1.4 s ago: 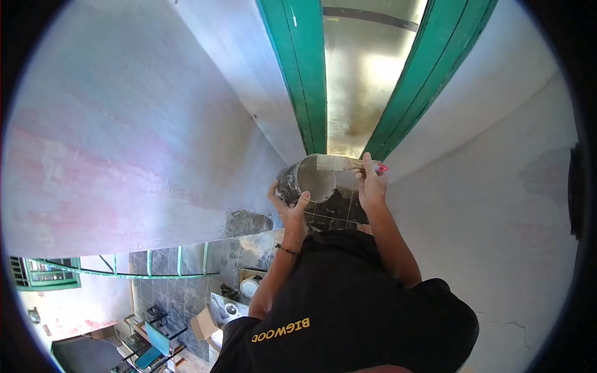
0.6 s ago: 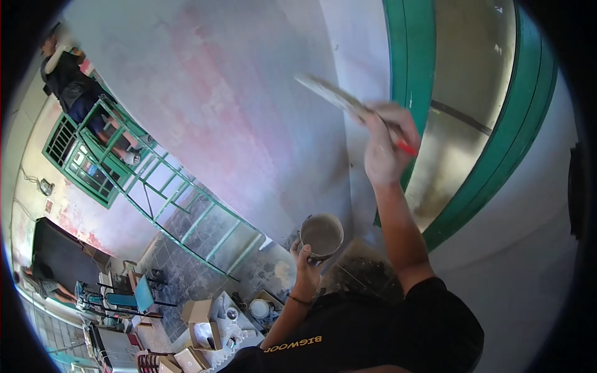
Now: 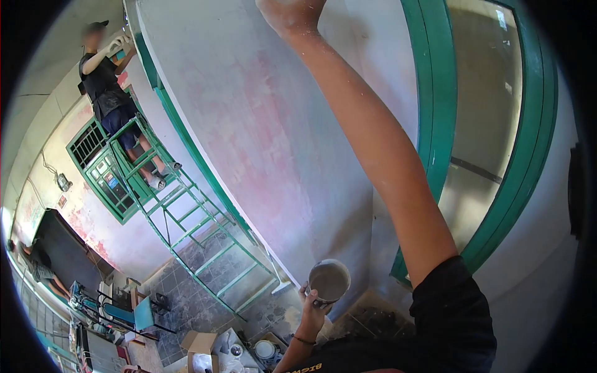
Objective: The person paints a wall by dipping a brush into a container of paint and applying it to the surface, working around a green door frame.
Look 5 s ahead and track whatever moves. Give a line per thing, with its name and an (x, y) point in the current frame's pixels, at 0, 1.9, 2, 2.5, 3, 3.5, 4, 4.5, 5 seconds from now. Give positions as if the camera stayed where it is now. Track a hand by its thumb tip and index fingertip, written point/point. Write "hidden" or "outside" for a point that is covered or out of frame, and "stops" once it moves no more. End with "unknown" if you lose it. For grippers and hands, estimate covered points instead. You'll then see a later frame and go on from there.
metal paint can: (328, 282) hidden (330, 284) (312, 295) (308, 295) (304, 297) (301, 298) (296, 303) (292, 310)
red-tipped paintbrush: hidden hidden hidden (325, 246) (305, 180) (321, 211) (336, 263) (317, 195) (321, 254)

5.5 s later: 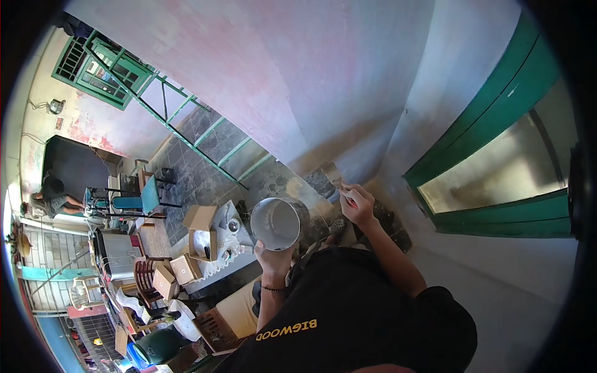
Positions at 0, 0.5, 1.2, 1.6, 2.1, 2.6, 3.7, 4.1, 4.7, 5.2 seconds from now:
metal paint can: (279, 224) (281, 222) (283, 220) (286, 219) (304, 216) (361, 208) (377, 199) (369, 192) (313, 193) (298, 201)
red-tipped paintbrush: (340, 185) (330, 156) (330, 182) (315, 127) (346, 184) (388, 213) (408, 205) (400, 195) (355, 165) (346, 173)
right hand: (342, 190)/(346, 193) (329, 167)/(348, 177) (331, 188)/(338, 189) (317, 145)/(345, 156) (348, 190)/(355, 191) (389, 211)/(398, 211) (417, 202)/(422, 205) (419, 195)/(414, 194) (374, 167)/(367, 166) (357, 173)/(356, 171)

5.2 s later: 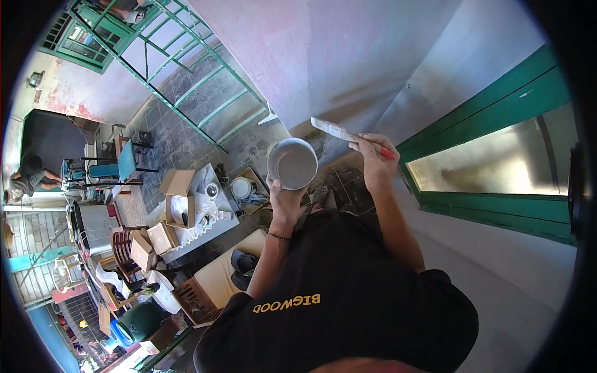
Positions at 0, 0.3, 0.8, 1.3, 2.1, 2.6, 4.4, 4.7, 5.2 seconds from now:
metal paint can: (292, 164) (279, 171) (276, 168) (277, 169) (280, 168) (279, 166) (281, 163) (283, 164) (275, 160)
red-tipped paintbrush: (352, 138) (331, 149) (335, 141) (347, 117) outside (323, 148) hidden hidden hidden
left hand: (274, 181)/(281, 163) (261, 187)/(268, 172) (262, 187)/(263, 170) (260, 188)/(269, 171) (265, 187)/(270, 170) (263, 183)/(261, 170) (267, 182)/(265, 166) (267, 182)/(267, 166) (264, 178)/(261, 164)
right hand: (363, 140)/(363, 137) (333, 150)/(336, 146) (341, 144)/(344, 140) (352, 123)/(358, 122) (354, 23)/(373, 23) (329, 156)/(331, 156) unknown

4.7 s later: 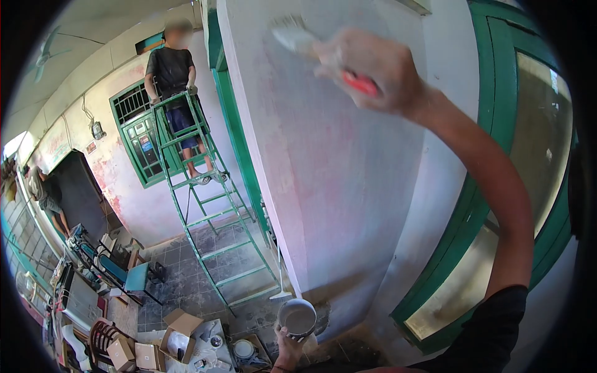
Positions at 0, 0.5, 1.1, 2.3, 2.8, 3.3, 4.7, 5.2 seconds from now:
metal paint can: (297, 319) (291, 316) (286, 319) (294, 322) (302, 318) (273, 330) (279, 331) (280, 330)
red-tipped paintbrush: (322, 53) outside outside (293, 78) (327, 137) (322, 313) (315, 299) (310, 288)
left hand: (284, 329)/(284, 320) (281, 327)/(278, 319) (274, 330)/(276, 322) (282, 334)/(279, 323) (287, 329)/(287, 319) (259, 342)/(272, 328) (264, 343)/(273, 327) (264, 341)/(275, 326)
right hand: (328, 65)/(329, 61) outside (342, 8)/(348, 3) (301, 52)/(313, 45) (333, 131)/(331, 130) (330, 320)/(324, 318) (320, 302)/(318, 300) (314, 298)/(316, 300)

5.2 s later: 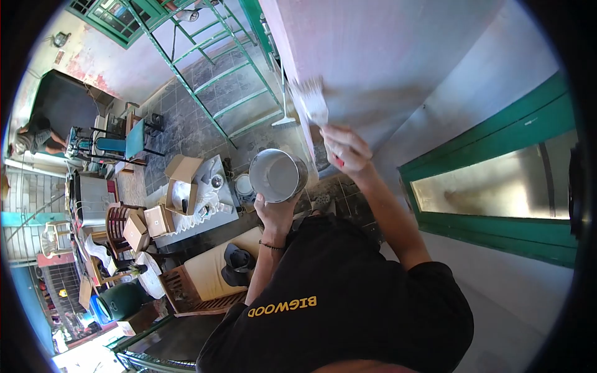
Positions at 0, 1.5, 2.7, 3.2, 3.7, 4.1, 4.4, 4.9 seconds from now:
metal paint can: (277, 175) (281, 169) (278, 165) (275, 169) (277, 160) (283, 168) (293, 171) (334, 184)
red-tipped paintbrush: (321, 121) (331, 165) outside (326, 46) outside hidden outside (399, 173)
left hand: (257, 194)/(271, 168) (261, 186)/(275, 163) (258, 185)/(271, 160) (258, 189)/(270, 166) (261, 177)/(273, 157) (264, 185)/(276, 163) (275, 185)/(283, 167) (315, 187)/(325, 176)
right hand: (326, 137)/(328, 140) (335, 173)/(332, 167) outside (331, 79)/(348, 91) outside unknown

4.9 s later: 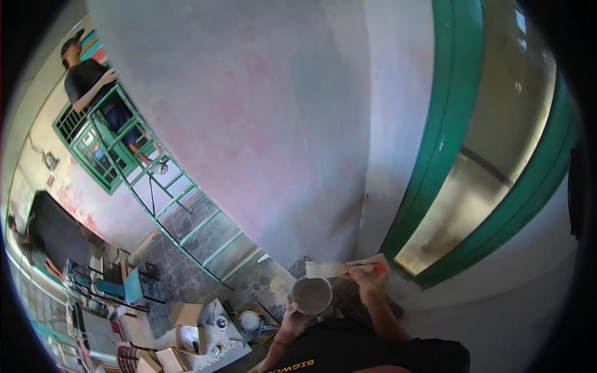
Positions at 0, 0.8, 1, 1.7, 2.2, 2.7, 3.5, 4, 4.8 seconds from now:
metal paint can: (311, 296) (366, 278) (366, 281) (373, 278) (370, 258) (346, 246) (333, 249) (336, 252) (342, 257)
red-tipped paintbrush: (345, 269) (384, 282) (383, 286) (397, 280) (400, 261) (416, 62) outside outside outside
left hand: (294, 304)/(303, 292) (367, 294)/(345, 265) (367, 297)/(346, 268) (374, 292)/(352, 266) (359, 266)/(348, 256) (329, 257)/(333, 245) (319, 260)/(317, 249) (322, 264)/(320, 253) (327, 269)/(327, 257)
right hand: (349, 268)/(361, 265) (379, 283)/(388, 281) (375, 286)/(384, 282) (398, 280)/(405, 278) (415, 266)/(412, 266) (428, 73)/(432, 80) outside outside outside

